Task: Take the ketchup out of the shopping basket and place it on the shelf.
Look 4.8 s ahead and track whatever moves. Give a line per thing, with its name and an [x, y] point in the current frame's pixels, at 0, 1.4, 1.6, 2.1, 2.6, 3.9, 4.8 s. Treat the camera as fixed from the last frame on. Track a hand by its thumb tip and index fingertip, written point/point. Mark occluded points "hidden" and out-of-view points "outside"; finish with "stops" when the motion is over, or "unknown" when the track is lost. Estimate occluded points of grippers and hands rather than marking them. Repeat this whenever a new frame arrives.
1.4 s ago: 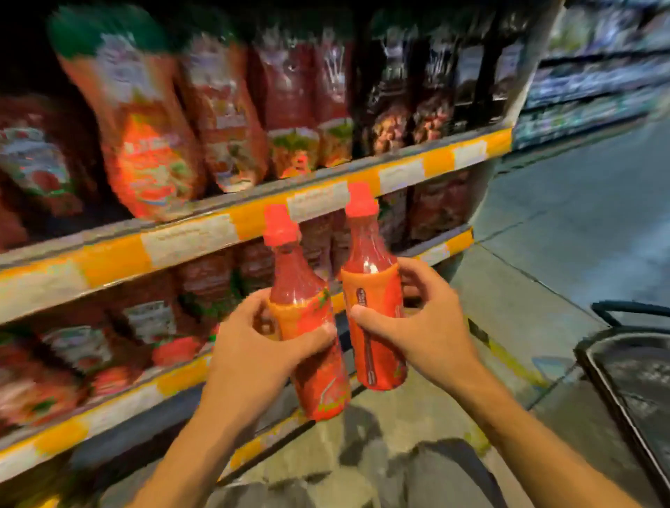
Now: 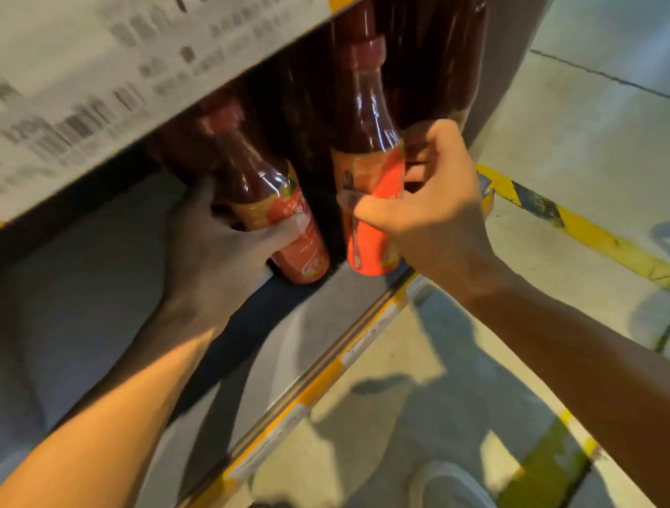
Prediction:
red-capped ketchup bottle with orange-red label: [272, 209] [235, 178] [238, 178] [224, 159] [214, 148] hidden hidden
red-capped ketchup bottle with orange-red label: [370, 178] [302, 151] [302, 150] [279, 126] [266, 119] hidden hidden
left hand: [306, 222]/[264, 181] [282, 277]/[262, 242] [257, 282]/[222, 238] [249, 295]/[219, 241] [248, 294]/[218, 242] unknown
right hand: [345, 195]/[397, 158] [332, 255]/[325, 224] [298, 264]/[278, 234] [269, 246]/[250, 222] [274, 234]/[246, 211] unknown

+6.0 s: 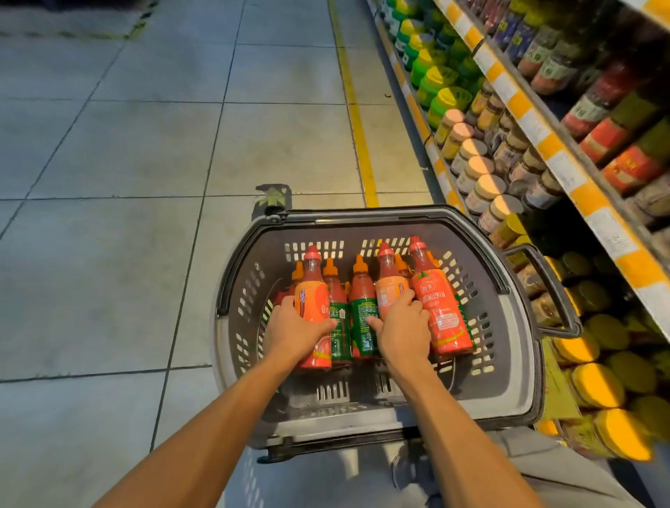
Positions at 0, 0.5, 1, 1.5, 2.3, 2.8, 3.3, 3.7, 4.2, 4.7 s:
red-capped ketchup bottle with orange-red label: [313, 312] [317, 311] [506, 365] hidden hidden outside outside outside outside outside
red-capped ketchup bottle with orange-red label: [393, 295] [395, 305] [627, 423] hidden hidden outside outside outside outside outside
left hand: [338, 320]/[304, 301] [338, 321]/[307, 295] [523, 383]/[490, 327] unknown
right hand: [369, 315]/[408, 293] [377, 315]/[404, 301] [578, 426]/[647, 410] unknown

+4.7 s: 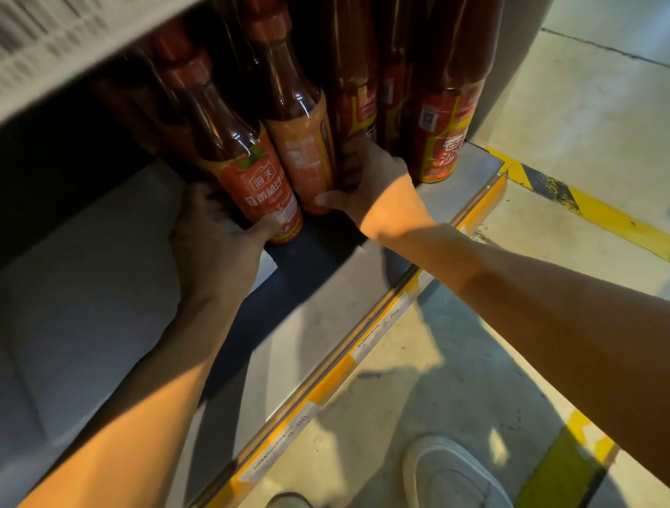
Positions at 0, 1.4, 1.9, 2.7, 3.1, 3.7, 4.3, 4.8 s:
red-capped ketchup bottle with orange-red label: [243, 170] [231, 186] stops

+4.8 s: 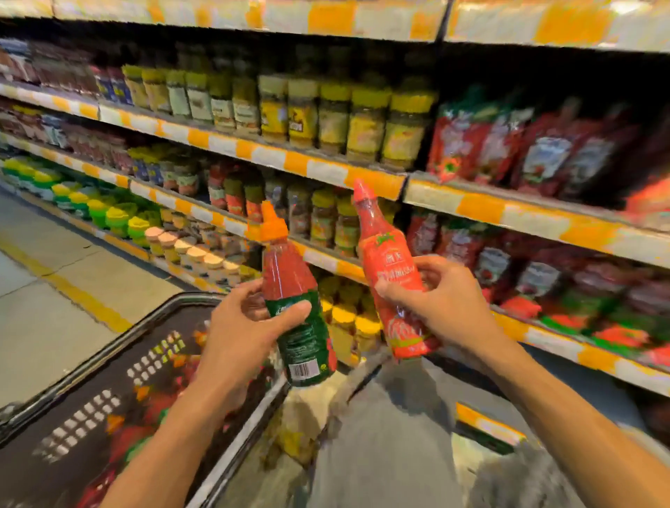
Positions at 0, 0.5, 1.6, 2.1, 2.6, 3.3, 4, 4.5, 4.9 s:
red-capped ketchup bottle with orange-red label: [390, 274] outside outside outside outside outside outside outside hidden
orange-nozzle ketchup bottle with green label: [293, 301] outside outside outside [654, 388] [650, 385] [649, 401] outside hidden
left hand: [306, 306]/[281, 279] outside outside/[669, 458] unknown
right hand: [376, 288]/[392, 273] outside outside outside outside outside outside outside outside

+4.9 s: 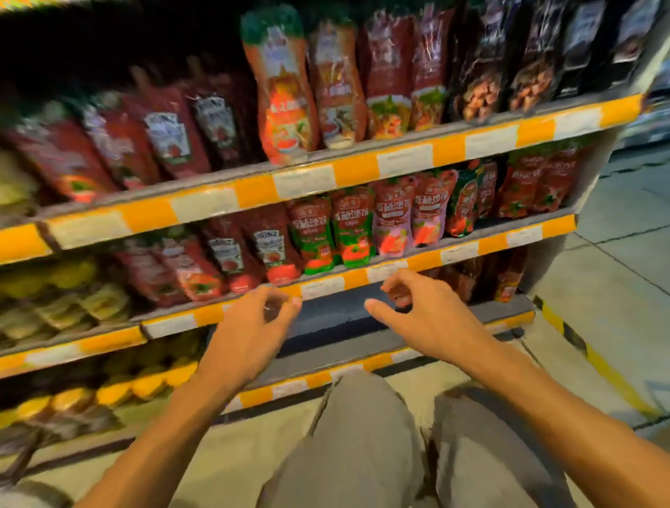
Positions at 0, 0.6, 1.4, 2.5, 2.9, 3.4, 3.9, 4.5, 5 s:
orange-nozzle ketchup bottle with green label: hidden hidden outside outside outside [127, 318] [421, 257] [414, 319] [400, 291]
orange-nozzle ketchup bottle with green label: hidden hidden outside outside outside [256, 263] [527, 257] [475, 311] [441, 295]
left hand: [299, 297]/[296, 304] outside outside outside outside [155, 371]/[137, 317] [438, 303]/[414, 259] [418, 344]/[410, 317] unknown
right hand: [366, 299]/[383, 292] outside outside outside outside [261, 333]/[281, 297] [497, 304]/[524, 284] [460, 340]/[476, 329] [432, 318]/[439, 307]

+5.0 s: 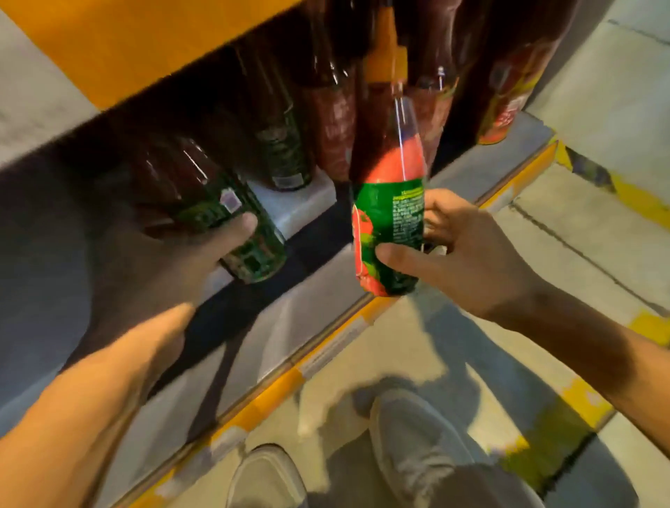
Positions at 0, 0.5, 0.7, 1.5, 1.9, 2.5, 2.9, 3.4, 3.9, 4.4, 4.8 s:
orange-nozzle ketchup bottle with green label: [249, 213] [197, 138] [188, 139] [199, 133] [205, 136] hidden hidden hidden hidden hidden hidden
orange-nozzle ketchup bottle with green label: [388, 178] [340, 163] [337, 171] [326, 178] [332, 173] hidden hidden hidden hidden hidden hidden
right hand: [379, 253]/[387, 213] [349, 228]/[348, 176] [347, 231]/[342, 176] [343, 242]/[344, 189] [352, 230]/[353, 185] unknown

